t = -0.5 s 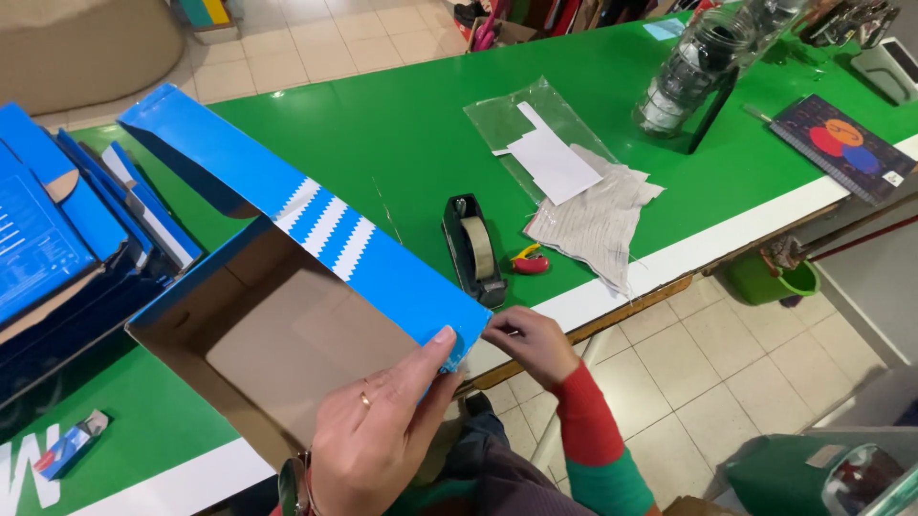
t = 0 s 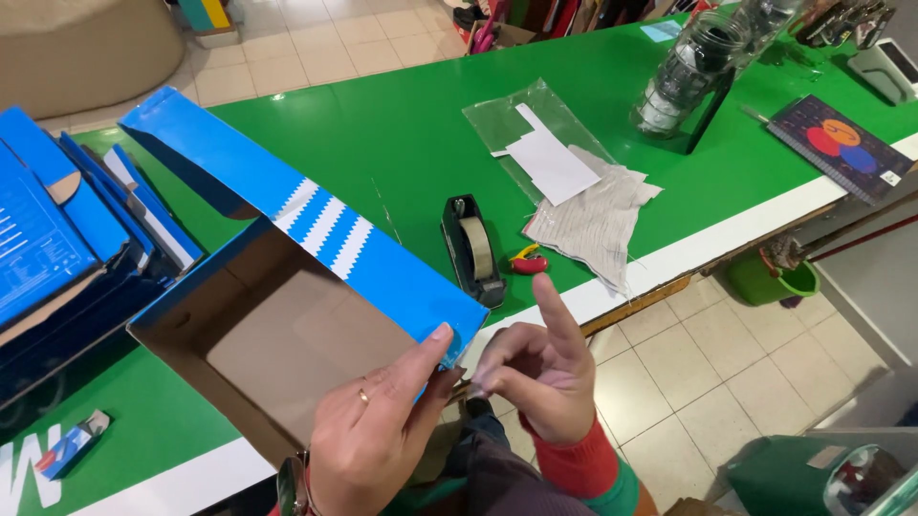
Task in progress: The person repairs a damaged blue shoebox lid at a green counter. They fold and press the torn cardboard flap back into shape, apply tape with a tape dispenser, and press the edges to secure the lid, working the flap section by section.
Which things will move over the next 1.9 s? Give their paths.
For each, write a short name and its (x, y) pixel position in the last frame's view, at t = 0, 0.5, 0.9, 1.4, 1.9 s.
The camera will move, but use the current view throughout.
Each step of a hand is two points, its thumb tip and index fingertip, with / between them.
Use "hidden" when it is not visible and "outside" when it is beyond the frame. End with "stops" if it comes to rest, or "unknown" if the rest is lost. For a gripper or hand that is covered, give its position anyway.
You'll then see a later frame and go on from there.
blue shoebox with white stripes: (308, 294) (305, 295) (305, 295) (301, 294) (287, 304)
piece of clear tape: (473, 384) (464, 362) (460, 357) (451, 350) (443, 354)
left hand: (448, 370)/(439, 333) (447, 369)/(442, 335) (446, 367)/(440, 334) (442, 374)/(438, 333) (478, 391)/(413, 301)
right hand: (487, 380)/(536, 284) (474, 363)/(522, 266) (464, 353)/(510, 282) (459, 357)/(462, 349) (455, 373)/(437, 337)

